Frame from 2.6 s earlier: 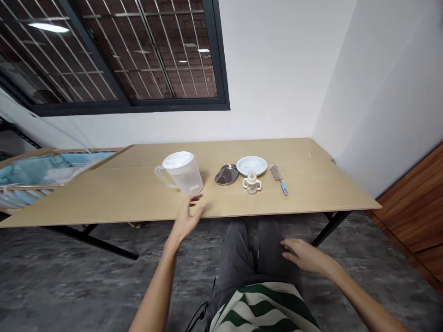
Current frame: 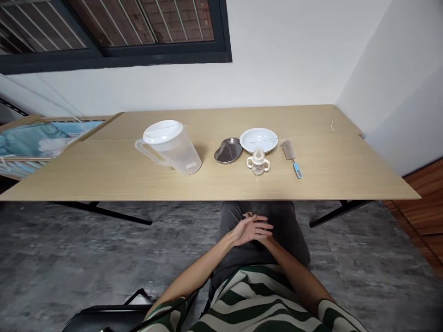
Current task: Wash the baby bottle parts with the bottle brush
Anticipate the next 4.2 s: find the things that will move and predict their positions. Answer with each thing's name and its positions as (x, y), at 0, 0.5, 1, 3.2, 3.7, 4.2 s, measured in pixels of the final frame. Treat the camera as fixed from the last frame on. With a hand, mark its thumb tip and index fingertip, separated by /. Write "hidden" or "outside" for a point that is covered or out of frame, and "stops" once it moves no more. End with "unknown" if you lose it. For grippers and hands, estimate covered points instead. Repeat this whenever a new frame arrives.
left hand: (255, 215)/(267, 221) (272, 221)/(288, 234) (311, 248)/(314, 243) (267, 211)/(263, 211) (272, 219)/(270, 218) (253, 212)/(260, 220)

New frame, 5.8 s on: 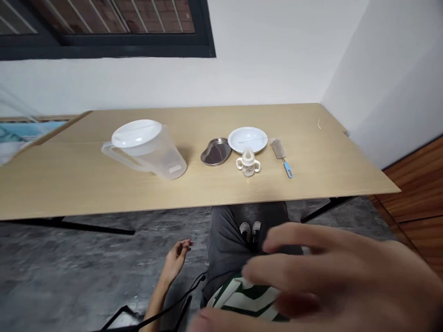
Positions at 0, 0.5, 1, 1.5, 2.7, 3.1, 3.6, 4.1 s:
clear bottle cap: (248, 155) (248, 155) (248, 155) (246, 154) (248, 152) (255, 136) (273, 159) (268, 163)

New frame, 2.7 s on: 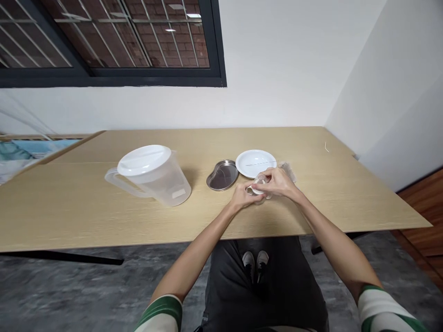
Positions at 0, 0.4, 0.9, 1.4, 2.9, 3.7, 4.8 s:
clear bottle cap: (261, 180) (272, 166) (288, 189) (283, 192) (258, 165) stops
white bottle collar ring: (257, 187) (259, 187) (256, 185) (255, 185) (255, 184) (256, 185) (257, 172)
clear silicone nipple: hidden (259, 183) (257, 182) (256, 181) (255, 181) (255, 182) (255, 170)
left hand: (264, 196)/(259, 191) (265, 196)/(261, 186) (263, 195)/(258, 182) (262, 196)/(255, 179) (258, 194)/(257, 185) (261, 196)/(258, 186) (258, 186)/(254, 175)
right hand: (255, 186)/(262, 187) (268, 173)/(271, 151) (286, 192)/(289, 181) (279, 196)/(281, 185) (250, 185)/(259, 178) (253, 191)/(256, 183) (254, 177)/(257, 171)

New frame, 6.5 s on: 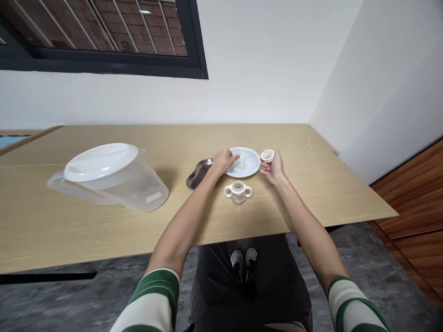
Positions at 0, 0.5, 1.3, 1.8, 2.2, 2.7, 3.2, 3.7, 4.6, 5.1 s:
white bottle collar ring: (268, 156) (245, 155) (240, 147) (252, 156) (248, 160) (247, 164) stops
left hand: (238, 156)/(232, 159) (244, 160)/(246, 155) (229, 164)/(231, 159) (218, 157)/(221, 157) (217, 159)/(219, 159) (215, 159)/(218, 159) (214, 158)/(217, 159) (215, 159)/(220, 159) (48, 178)/(51, 184) (52, 177)/(49, 196)
right hand: (268, 153)/(265, 157) (247, 147)/(243, 155) (236, 148)/(241, 146) (248, 159)/(251, 153) (248, 162)/(250, 159) (267, 173)/(267, 171) (280, 197)/(285, 193) (298, 187)/(297, 187) (331, 253)/(338, 255) (280, 259)/(282, 254)

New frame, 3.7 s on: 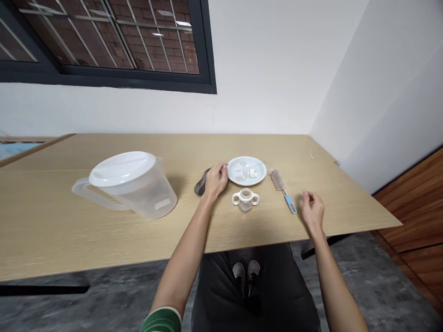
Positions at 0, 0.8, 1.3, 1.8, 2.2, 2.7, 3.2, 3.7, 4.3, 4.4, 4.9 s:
translucent pitcher with white lid: (133, 185) (133, 185) (138, 188) (168, 171) (208, 153) (231, 150) (227, 160) (214, 144) (232, 156) (222, 144) (240, 155)
left hand: (225, 167)/(229, 167) (80, 183)/(79, 189) (88, 181)/(80, 199) (148, 147)/(120, 167) (238, 142)/(212, 137) (263, 148)/(247, 139) (253, 151)/(235, 144) (250, 149)/(235, 137) (257, 146)/(241, 139) (255, 148)/(240, 137) (264, 145)/(247, 138)
right hand: (304, 195)/(302, 196) (339, 264)/(346, 266) (287, 269)/(289, 265) (284, 261)/(292, 254) (286, 259)/(296, 251) (285, 257)/(295, 250) (282, 254)/(292, 248) stops

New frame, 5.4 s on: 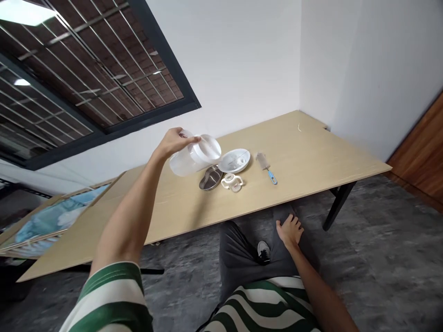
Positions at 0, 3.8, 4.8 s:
translucent pitcher with white lid: (194, 155) hidden (157, 186)
right hand: (280, 221)/(291, 216) (262, 179)/(271, 169) (270, 171)/(273, 172)

